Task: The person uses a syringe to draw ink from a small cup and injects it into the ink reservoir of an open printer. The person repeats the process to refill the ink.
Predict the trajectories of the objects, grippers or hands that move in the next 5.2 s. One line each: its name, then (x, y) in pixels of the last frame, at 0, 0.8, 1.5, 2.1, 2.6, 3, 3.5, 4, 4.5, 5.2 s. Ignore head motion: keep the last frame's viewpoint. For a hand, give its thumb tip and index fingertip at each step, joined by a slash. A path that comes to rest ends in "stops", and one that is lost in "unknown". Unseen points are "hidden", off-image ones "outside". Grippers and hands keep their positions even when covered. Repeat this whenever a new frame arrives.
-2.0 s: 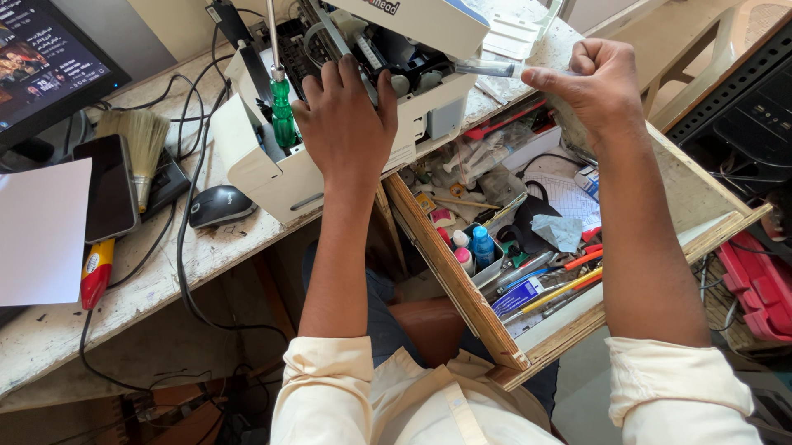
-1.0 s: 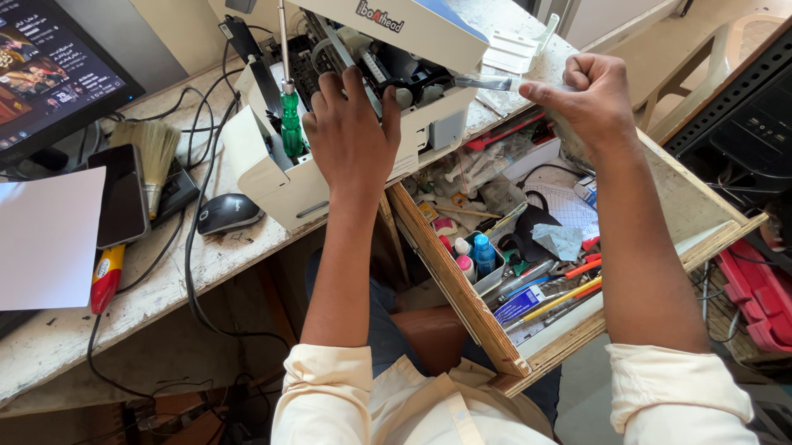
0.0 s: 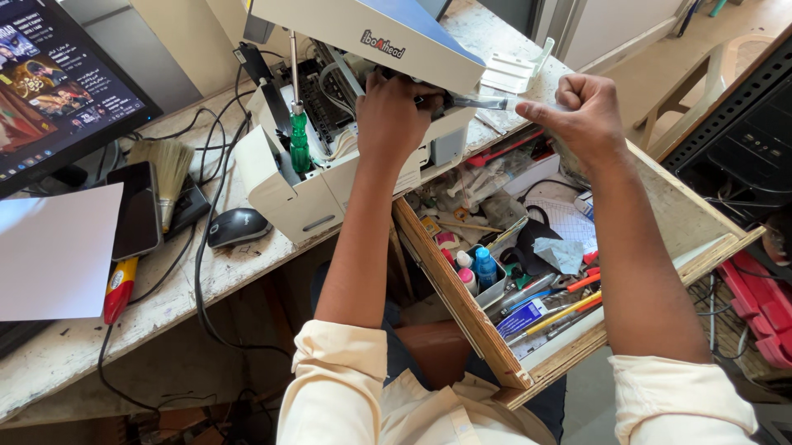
clear plastic syringe: (511, 105) (504, 106) (496, 110) (495, 111) (495, 113) (499, 113) (531, 94) (538, 93) (532, 94) (468, 150)
left hand: (432, 101)/(436, 96) (437, 100)/(439, 95) (432, 98)/(438, 92) (426, 104)/(436, 100) (426, 104)/(435, 99) (430, 100)/(436, 93) (434, 98)/(435, 92) (427, 97)/(427, 94) (409, 145)/(408, 130) (53, 372)/(10, 388)
right hand: (523, 107)/(581, 111) (500, 121)/(511, 95) (499, 112)/(503, 105) (497, 111)/(499, 110) (495, 118)/(501, 109) (508, 118)/(506, 111) (543, 94)/(529, 88) (550, 93)/(538, 84) (545, 101)/(535, 86) (440, 172)/(434, 160)

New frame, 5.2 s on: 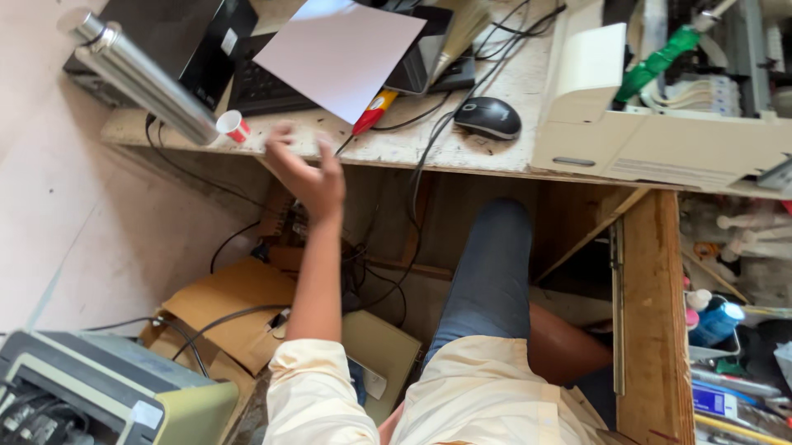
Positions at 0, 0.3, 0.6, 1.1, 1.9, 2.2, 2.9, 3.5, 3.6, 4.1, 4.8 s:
clear plastic syringe: outside (752, 204) (768, 220) (779, 215) outside outside outside outside outside outside outside
small red and white paper cup: (233, 126) (233, 126) (232, 129) (279, 103) (728, 249) outside outside outside outside outside outside
left hand: (319, 136)/(294, 127) (251, 128)/(195, 135) (253, 133)/(217, 133) (297, 112)/(268, 97) (725, 274)/(735, 229) outside outside outside outside outside outside
right hand: (748, 204)/(750, 187) (751, 229)/(753, 211) (777, 233)/(791, 213) (772, 226)/(782, 204) outside outside outside outside outside outside outside

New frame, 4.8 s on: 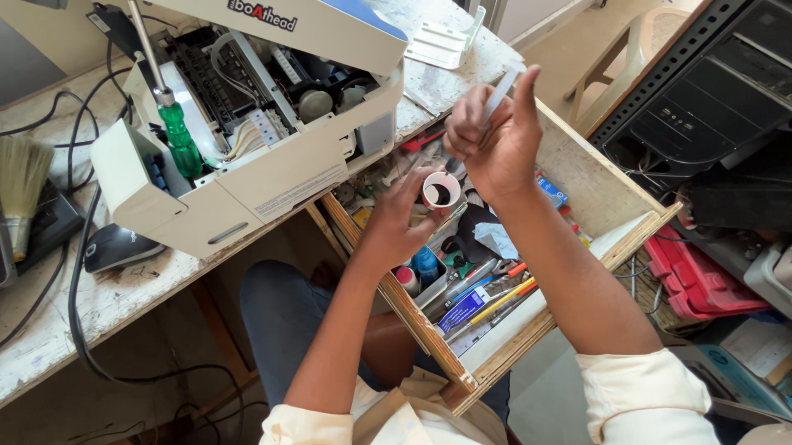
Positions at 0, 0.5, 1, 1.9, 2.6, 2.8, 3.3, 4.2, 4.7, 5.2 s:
clear plastic syringe: (483, 116) (488, 125) (489, 126) (488, 126) (485, 129) (480, 132) stops
right hand: (546, 68)/(485, 125) (573, 83)/(509, 146) (563, 76)/(512, 144) (559, 77)/(509, 144) (553, 81)/(504, 148) (544, 84)/(498, 150) (543, 87)/(498, 151) (537, 87)/(500, 153) (536, 87)/(499, 151) (528, 90)/(499, 151)

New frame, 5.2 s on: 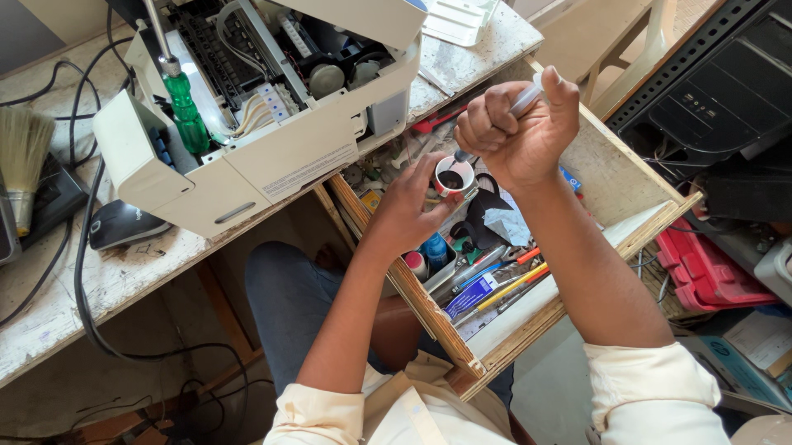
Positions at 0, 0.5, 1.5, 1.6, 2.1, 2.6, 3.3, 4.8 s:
clear plastic syringe: (500, 117) (501, 116) (500, 118) (500, 119) (491, 122) (470, 121) stops
right hand: (560, 70)/(522, 136) (575, 56)/(526, 132) (559, 61)/(523, 136) (556, 62)/(523, 135) (548, 60)/(514, 134) (511, 74)/(479, 122) (512, 78)/(476, 127) (512, 77)/(471, 128)

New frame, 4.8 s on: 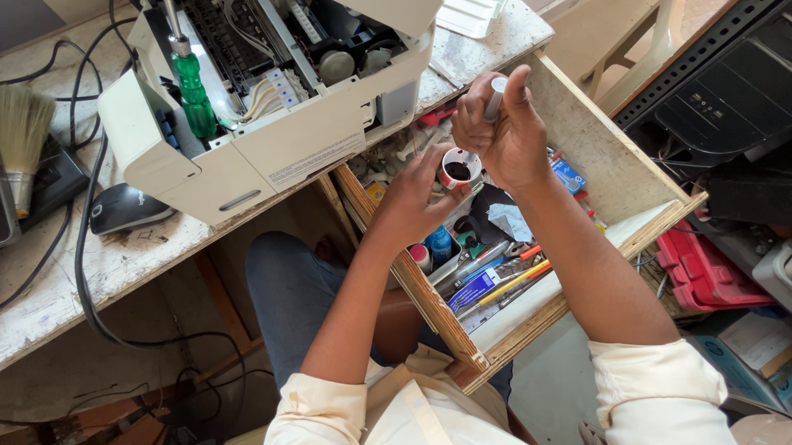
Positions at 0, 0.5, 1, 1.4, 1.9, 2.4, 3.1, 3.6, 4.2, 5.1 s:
clear plastic syringe: (486, 119) (474, 128) (468, 130) (469, 130) (468, 133) (472, 128) (470, 133) (470, 133) (470, 126) (465, 135)
right hand: (531, 68)/(485, 121) (500, 81)/(460, 123) (491, 90)/(452, 127) (498, 90)/(447, 128) (491, 88)/(451, 122) (508, 87)/(451, 120) (480, 94)/(450, 125) (473, 103)/(447, 127) (495, 87)/(435, 104) (463, 105)/(426, 106)

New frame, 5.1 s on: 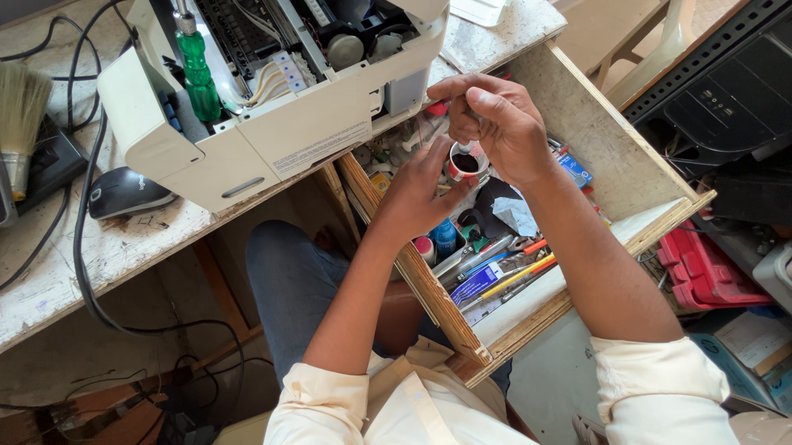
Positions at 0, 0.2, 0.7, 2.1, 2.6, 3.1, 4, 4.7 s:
right hand: (476, 93)/(437, 94) (475, 94)/(436, 95) (506, 79)/(442, 76) (486, 85)/(434, 75) (479, 88)/(437, 90) (483, 82)/(439, 84) (483, 88)/(444, 80) (488, 95)/(454, 88)

